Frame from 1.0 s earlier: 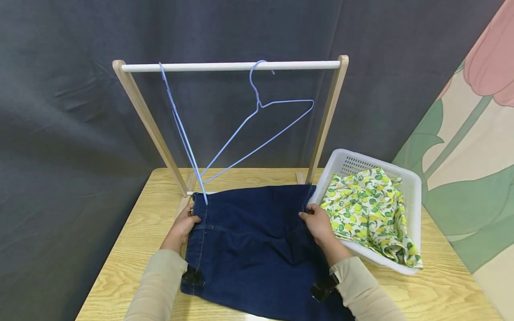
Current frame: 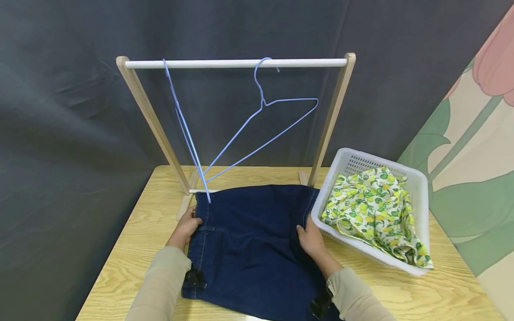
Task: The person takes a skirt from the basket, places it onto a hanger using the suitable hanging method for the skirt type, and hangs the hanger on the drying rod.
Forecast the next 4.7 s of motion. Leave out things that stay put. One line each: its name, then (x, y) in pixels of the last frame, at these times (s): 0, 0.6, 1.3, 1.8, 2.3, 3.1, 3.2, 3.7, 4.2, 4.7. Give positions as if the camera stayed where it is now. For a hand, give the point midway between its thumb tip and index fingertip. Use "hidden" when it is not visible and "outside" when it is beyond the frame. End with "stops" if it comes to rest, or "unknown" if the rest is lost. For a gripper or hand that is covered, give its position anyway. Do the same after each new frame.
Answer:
dark blue denim skirt: (255, 248) (250, 240) (255, 239) (253, 235) stops
light blue wire hanger: (186, 134) (186, 134) (186, 134) (186, 134) (186, 134) (186, 134) (186, 134) (185, 120) (181, 119) (175, 118)
left hand: (206, 214) (207, 207) (210, 204) (210, 201) (202, 190) (188, 160) (188, 158) (197, 152) (192, 148) (182, 145)
right hand: (308, 217) (313, 218) (323, 237) (318, 239) (294, 238) (254, 251) (248, 252) (229, 257) (222, 261) (220, 262)

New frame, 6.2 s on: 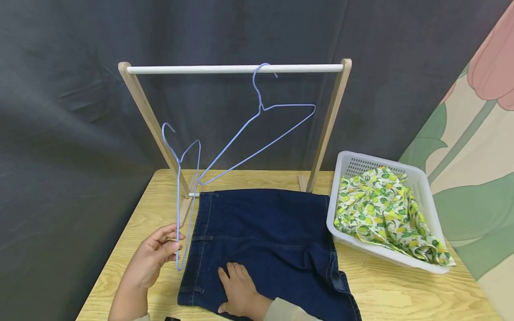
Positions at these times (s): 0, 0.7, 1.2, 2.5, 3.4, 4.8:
dark blue denim skirt: (267, 250) (268, 249) (271, 247) (275, 246) (279, 244) (297, 235)
light blue wire hanger: (179, 194) (182, 214) (181, 221) (181, 230) (191, 232) (204, 233)
left hand: (187, 233) (187, 247) (185, 254) (185, 264) (193, 266) (210, 266)
right hand: (224, 290) (227, 278) (230, 270) (241, 252) (248, 242) (270, 211)

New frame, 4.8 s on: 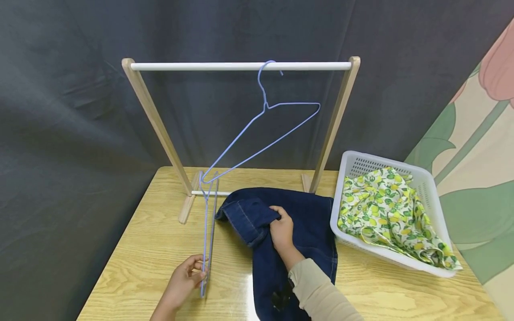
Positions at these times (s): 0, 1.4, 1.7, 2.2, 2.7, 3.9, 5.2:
dark blue denim skirt: (300, 235) (279, 245) (278, 246) (277, 246) (278, 248) (284, 245) (283, 246)
light blue wire hanger: (206, 232) (203, 232) (200, 233) (193, 234) (191, 233) (194, 236) (209, 236)
left hand: (212, 265) (209, 270) (206, 270) (198, 270) (196, 271) (202, 272) (215, 275)
right hand: (273, 210) (227, 259) (218, 258) (224, 264) (228, 266) (244, 248) (238, 247)

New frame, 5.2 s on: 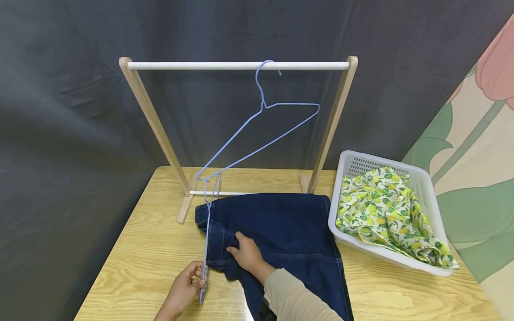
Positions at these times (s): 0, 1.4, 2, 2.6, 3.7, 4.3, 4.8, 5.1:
light blue wire hanger: (207, 236) (223, 239) (228, 240) (228, 240) (232, 244) (234, 244) (240, 244) (244, 245)
left hand: (213, 275) (222, 279) (226, 280) (222, 272) (224, 260) (219, 255) (215, 254) (215, 250)
right hand: (236, 246) (237, 247) (237, 228) (240, 213) (243, 220) (245, 220) (249, 220) (253, 220)

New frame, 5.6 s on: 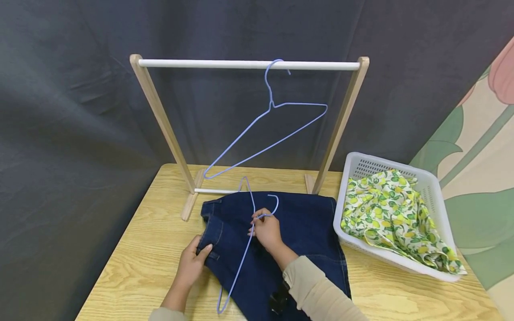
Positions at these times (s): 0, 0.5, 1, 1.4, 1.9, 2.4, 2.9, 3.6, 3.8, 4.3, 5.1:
dark blue denim skirt: (292, 240) (293, 241) (261, 261) (261, 261) (261, 262) (261, 263) (265, 259) stops
light blue wire hanger: (249, 243) (251, 245) (251, 245) (250, 245) (248, 246) (250, 246) (258, 246) (261, 245) (262, 244) (260, 244) (255, 242)
left hand: (218, 243) (213, 251) (211, 242) (218, 235) (219, 223) (221, 215) (213, 209) (203, 208) (201, 211) (197, 219) (197, 228)
right hand: (259, 219) (260, 220) (259, 221) (258, 222) (256, 223) (258, 222) (267, 222) (271, 221) (273, 220) (270, 219) (264, 216)

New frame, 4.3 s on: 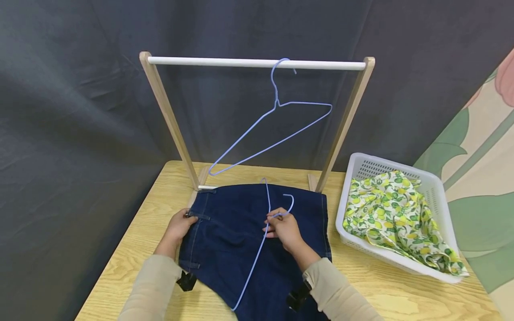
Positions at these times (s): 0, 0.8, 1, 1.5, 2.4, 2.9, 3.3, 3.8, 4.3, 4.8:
dark blue denim skirt: (267, 254) (265, 253) (265, 253) (266, 252) (266, 249) (265, 248) (263, 247) (259, 244) (256, 244) (249, 244)
light blue wire hanger: (263, 241) (258, 239) (257, 238) (255, 237) (250, 233) (250, 231) (247, 228) (235, 226) (222, 225) (209, 225)
left hand: (201, 215) (201, 224) (208, 230) (225, 239) (251, 256) (253, 258) (250, 257) (238, 255) (226, 254) (212, 253)
right hand: (273, 216) (267, 214) (265, 211) (265, 207) (260, 198) (259, 198) (265, 201) (289, 202) (320, 203) (346, 213)

